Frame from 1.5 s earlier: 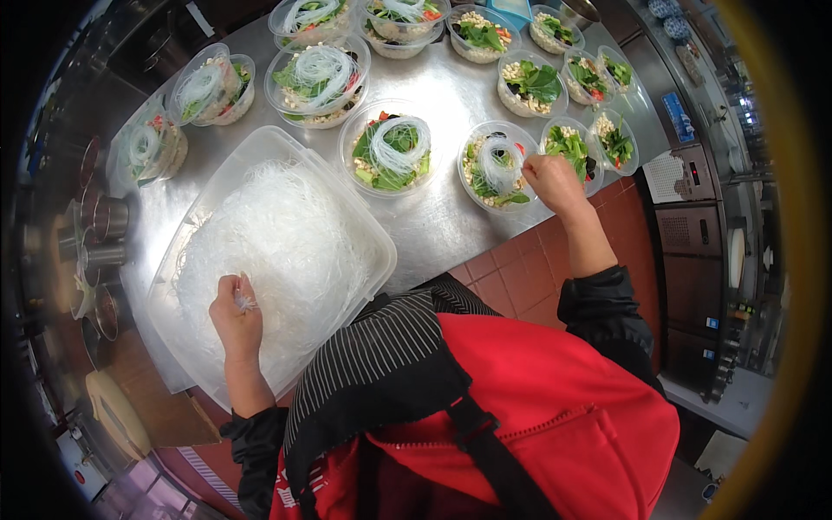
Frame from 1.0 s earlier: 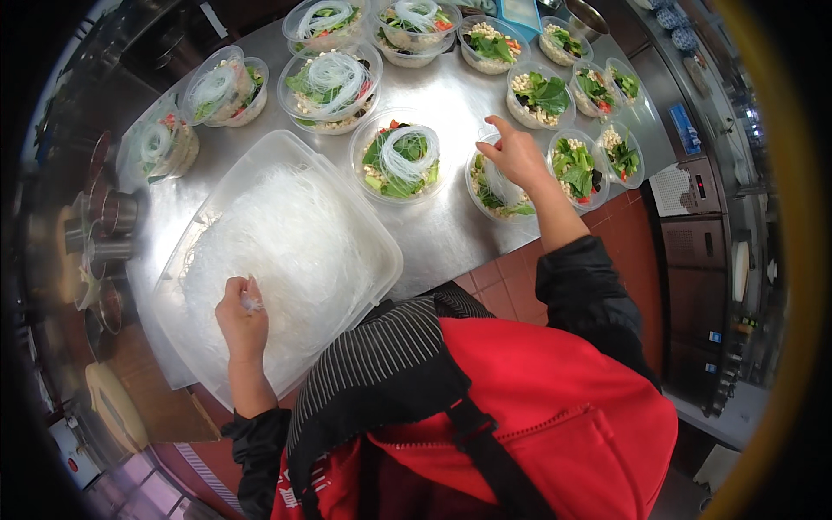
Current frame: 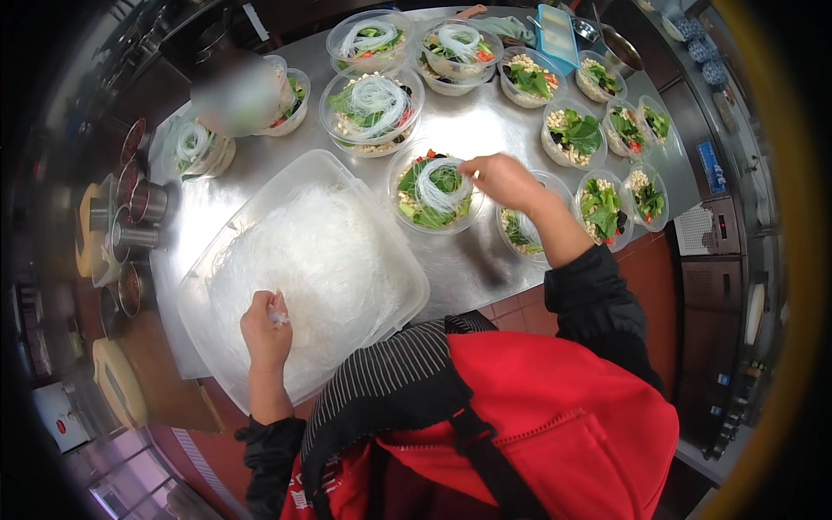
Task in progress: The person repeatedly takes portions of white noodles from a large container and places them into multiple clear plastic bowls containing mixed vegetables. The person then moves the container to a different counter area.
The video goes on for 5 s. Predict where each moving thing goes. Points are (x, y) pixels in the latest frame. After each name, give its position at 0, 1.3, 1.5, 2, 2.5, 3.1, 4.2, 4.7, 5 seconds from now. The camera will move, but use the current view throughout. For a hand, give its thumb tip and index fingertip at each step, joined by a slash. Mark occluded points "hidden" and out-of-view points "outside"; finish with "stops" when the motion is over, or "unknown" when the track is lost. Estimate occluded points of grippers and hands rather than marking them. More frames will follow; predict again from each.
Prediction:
large clear plastic tub of white noodles: (302, 277) (302, 277) (302, 277) (302, 277) (302, 277) (302, 277) (310, 289) (422, 278) (442, 264)
clear plastic bowl of vegetables: (530, 224) (530, 224) (530, 224) (522, 184) (434, 176) (498, 153) (494, 107) stops
clear plastic bowl of vegetables: (435, 188) (435, 188) (435, 188) (435, 188) (435, 188) (494, 169) (495, 134) (495, 134) hidden
left hand: (279, 297)/(274, 303) (282, 295)/(275, 303) (283, 293)/(276, 301) (288, 295)/(281, 301) (291, 297)/(283, 302) (298, 307)/(282, 302) (229, 370)/(240, 375) (323, 362)/(316, 362) (346, 349)/(340, 352)
right hand: (473, 179)/(461, 168) (572, 232)/(578, 258) (557, 254)/(548, 264) (554, 229)/(541, 220) (493, 203)/(489, 206) (513, 187)/(500, 185) (422, 279)/(424, 258) (550, 271)/(540, 249) (571, 243)/(568, 228)

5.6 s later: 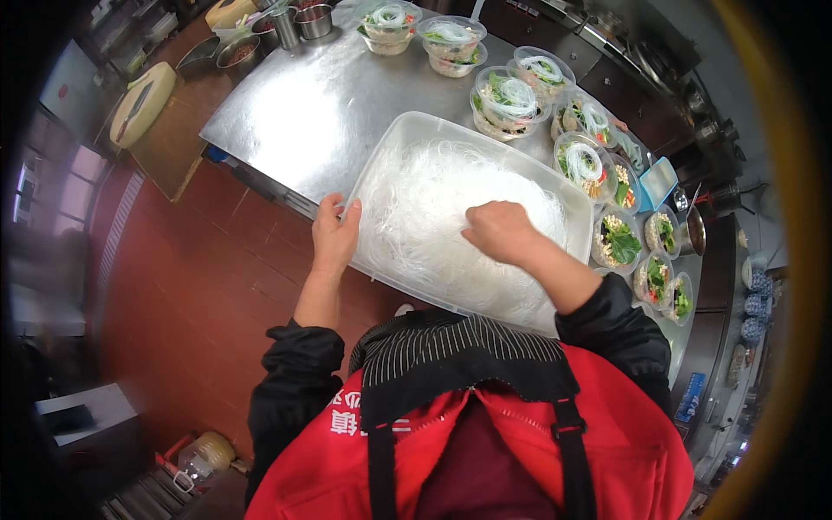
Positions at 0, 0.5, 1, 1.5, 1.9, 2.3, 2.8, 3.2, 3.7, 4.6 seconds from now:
bunch of white glass noodles: (471, 234) (554, 188) (590, 153) (598, 177) (604, 168) (517, 223) (537, 251) (524, 248) (539, 272) (615, 179)
left hand: (356, 204)/(340, 199) (359, 199)/(340, 181) (496, 196)/(480, 149) (461, 224)/(451, 178) (552, 215)/(543, 220) (502, 225)/(499, 214) (506, 262)/(504, 249) (509, 217)/(493, 221) (522, 237)/(506, 238) (494, 229)/(485, 233)
right hand: (467, 231)/(478, 225) (585, 152)/(579, 175) (648, 111)/(618, 117) (651, 145)/(630, 155) (658, 156)/(639, 154) (510, 206)/(520, 217) (531, 250)/(532, 263) (511, 258)/(509, 272) (530, 292)/(530, 308) (613, 175)/(615, 181)

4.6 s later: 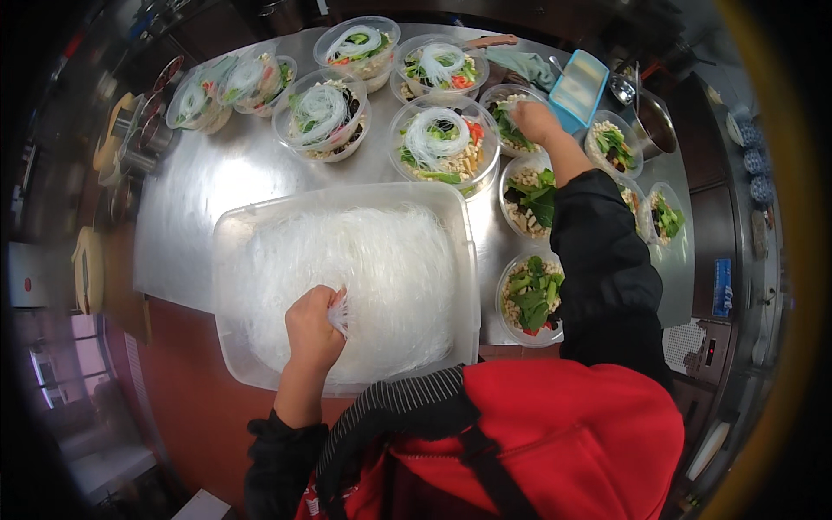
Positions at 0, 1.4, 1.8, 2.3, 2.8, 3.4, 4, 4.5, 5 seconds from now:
bunch of white glass noodles: hidden (352, 311) (190, 434) (377, 252) (323, 277) (291, 324) (396, 227) (358, 282) (401, 310)
left hand: (342, 296)/(331, 307) (328, 353)/(299, 313) (225, 343)/(192, 299) (333, 282)/(331, 272) (361, 305)/(374, 257) (294, 351)/(266, 244) (373, 302)/(369, 303) (333, 280)/(330, 277) (389, 259)/(373, 270)
right hand: (511, 110)/(520, 114) (324, 294)/(328, 308) unknown

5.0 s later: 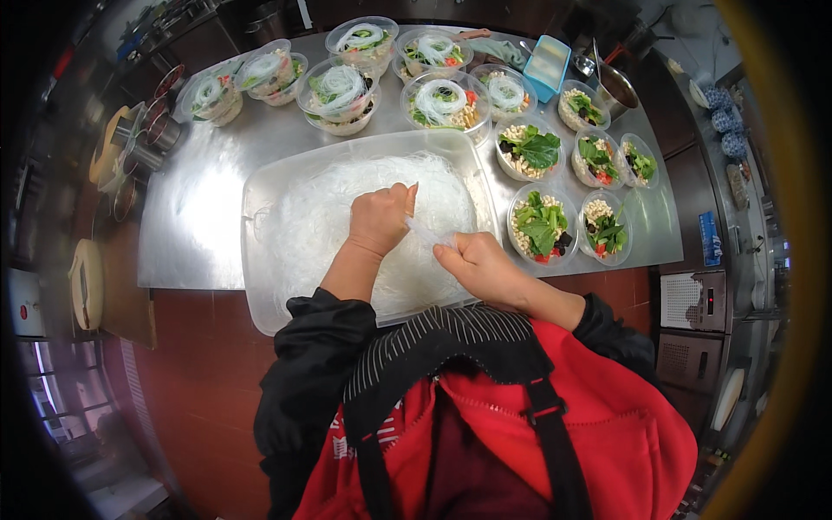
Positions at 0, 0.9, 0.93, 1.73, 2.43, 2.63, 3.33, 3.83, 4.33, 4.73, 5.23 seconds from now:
clear plastic bowl of vegetables: (529, 148) (529, 148) (529, 148) (529, 148) (528, 153) (537, 147) (511, 77) stops
bunch of white glass noodles: (429, 235) (610, 77) (616, 73) (526, 148) (531, 152) (540, 147) (510, 73) stops
left hand: (414, 191)/(400, 205) (370, 225)/(360, 236) (370, 225)/(360, 236) (371, 227)/(362, 237) (365, 234)/(364, 235) (361, 239)/(362, 235) (366, 235)/(364, 237) (365, 242)/(362, 245) (369, 237)/(365, 241) (363, 207)/(354, 219) (292, 229)/(288, 191)
right hand: (437, 251)/(451, 265) (609, 71)/(611, 90) (621, 65)/(621, 84) (519, 148)/(528, 147) (554, 160)/(553, 167) (567, 153)/(563, 158) (537, 94)/(530, 101) (539, 126)/(548, 125) (541, 125)/(540, 125) (543, 75)/(540, 70) (392, 197)/(384, 177)

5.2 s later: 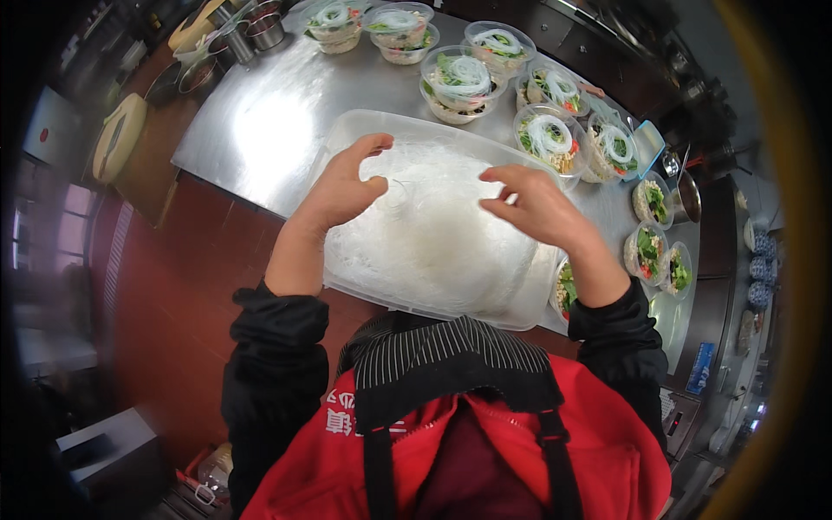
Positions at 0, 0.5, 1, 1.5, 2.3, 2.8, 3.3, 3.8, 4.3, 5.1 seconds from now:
bunch of white glass noodles: hidden (447, 188) (521, 133) (536, 116) (537, 159) (516, 163) (473, 237) (501, 271) (609, 295) (616, 297)
left hand: (379, 182)/(390, 145) (333, 206)/(330, 187) (349, 189)/(349, 174) (429, 155)/(416, 94) (476, 196)/(466, 81) (498, 212)/(488, 218) (477, 206)/(464, 207) (505, 228)/(489, 228) (429, 186)/(431, 179) (432, 201)/(436, 197)
right hand: (488, 202)/(487, 180) (453, 186)/(456, 181) (572, 65)/(567, 88) (609, 63)/(580, 73) (595, 121)/(555, 126) (531, 146)/(522, 134) (469, 243)/(475, 261) (504, 285)/(507, 303) (607, 300)/(607, 312) (622, 289)/(624, 301)

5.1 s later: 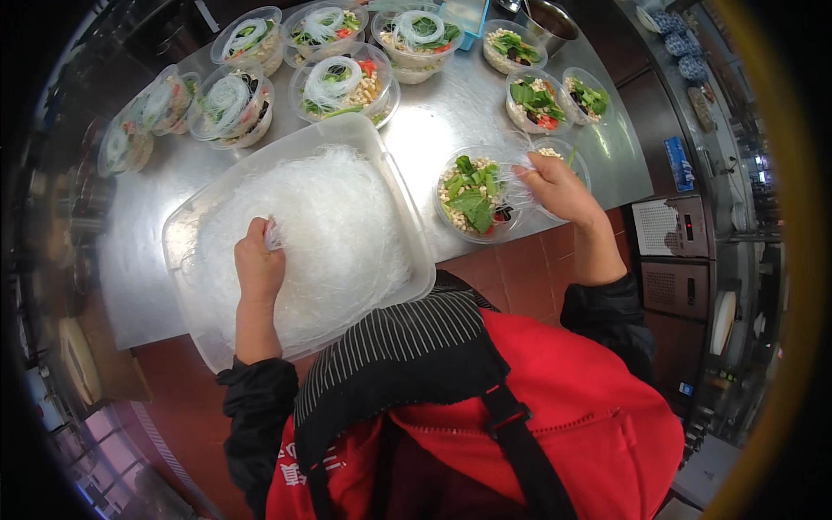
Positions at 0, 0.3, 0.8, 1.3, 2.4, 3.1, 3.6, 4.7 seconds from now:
bunch of white glass noodles: (517, 182) (504, 182) (472, 188) (482, 197) (478, 195) (474, 199) (485, 196) (485, 196)
right hand: (517, 171)/(530, 180) (510, 172)/(505, 181) (472, 205)/(476, 190) (536, 204)/(538, 193) (456, 190)/(461, 175) (475, 174)/(486, 178) (517, 228)/(520, 230) (454, 198)/(454, 180)

